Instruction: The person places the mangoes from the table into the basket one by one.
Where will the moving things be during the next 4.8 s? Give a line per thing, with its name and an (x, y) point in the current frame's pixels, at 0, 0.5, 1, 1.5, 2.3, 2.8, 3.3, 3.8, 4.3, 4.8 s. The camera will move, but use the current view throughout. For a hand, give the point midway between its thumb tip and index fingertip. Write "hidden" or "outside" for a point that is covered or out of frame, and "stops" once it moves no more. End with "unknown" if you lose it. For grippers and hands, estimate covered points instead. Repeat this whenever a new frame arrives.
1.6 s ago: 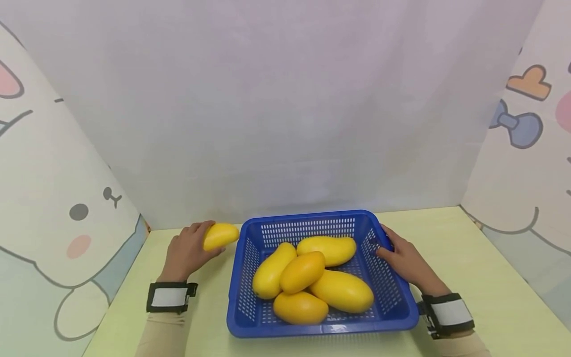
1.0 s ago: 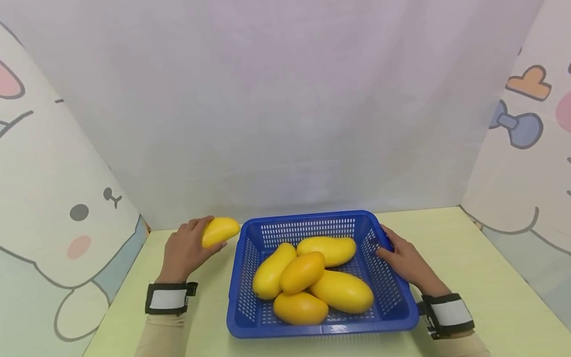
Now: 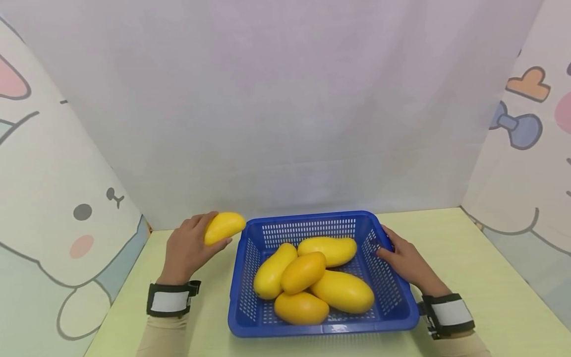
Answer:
long yellow mango: (222, 228) (225, 227) (232, 224) (237, 225) (248, 226) (258, 227) (268, 227) (281, 230) (284, 231) (288, 232)
left hand: (227, 227) (230, 226) (238, 224) (243, 225) (254, 226) (264, 225) (275, 226) (287, 229) (290, 231) (295, 231)

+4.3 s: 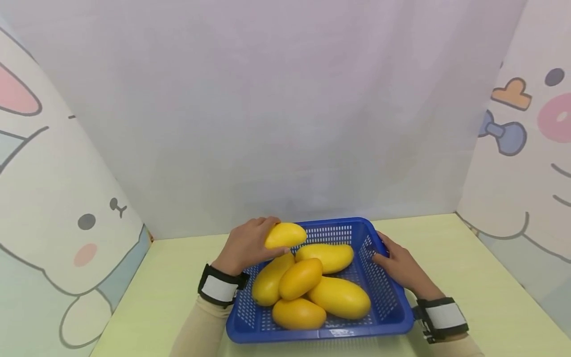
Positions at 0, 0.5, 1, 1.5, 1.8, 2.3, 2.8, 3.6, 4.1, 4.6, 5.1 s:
long yellow mango: (281, 237) (285, 238) (285, 240) (284, 243) (284, 244) (284, 244) (283, 245) (283, 246) (282, 246) (280, 248) (278, 249)

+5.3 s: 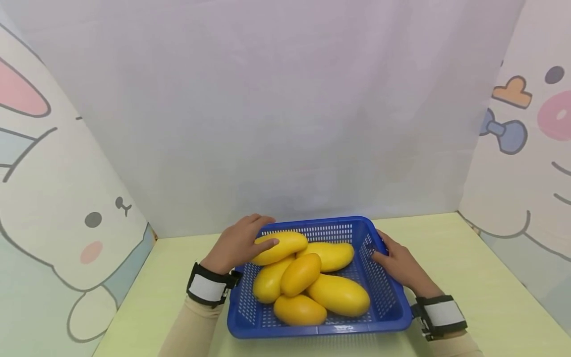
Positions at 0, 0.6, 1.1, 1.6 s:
left hand: (280, 232) (267, 235) (251, 242) (241, 251)

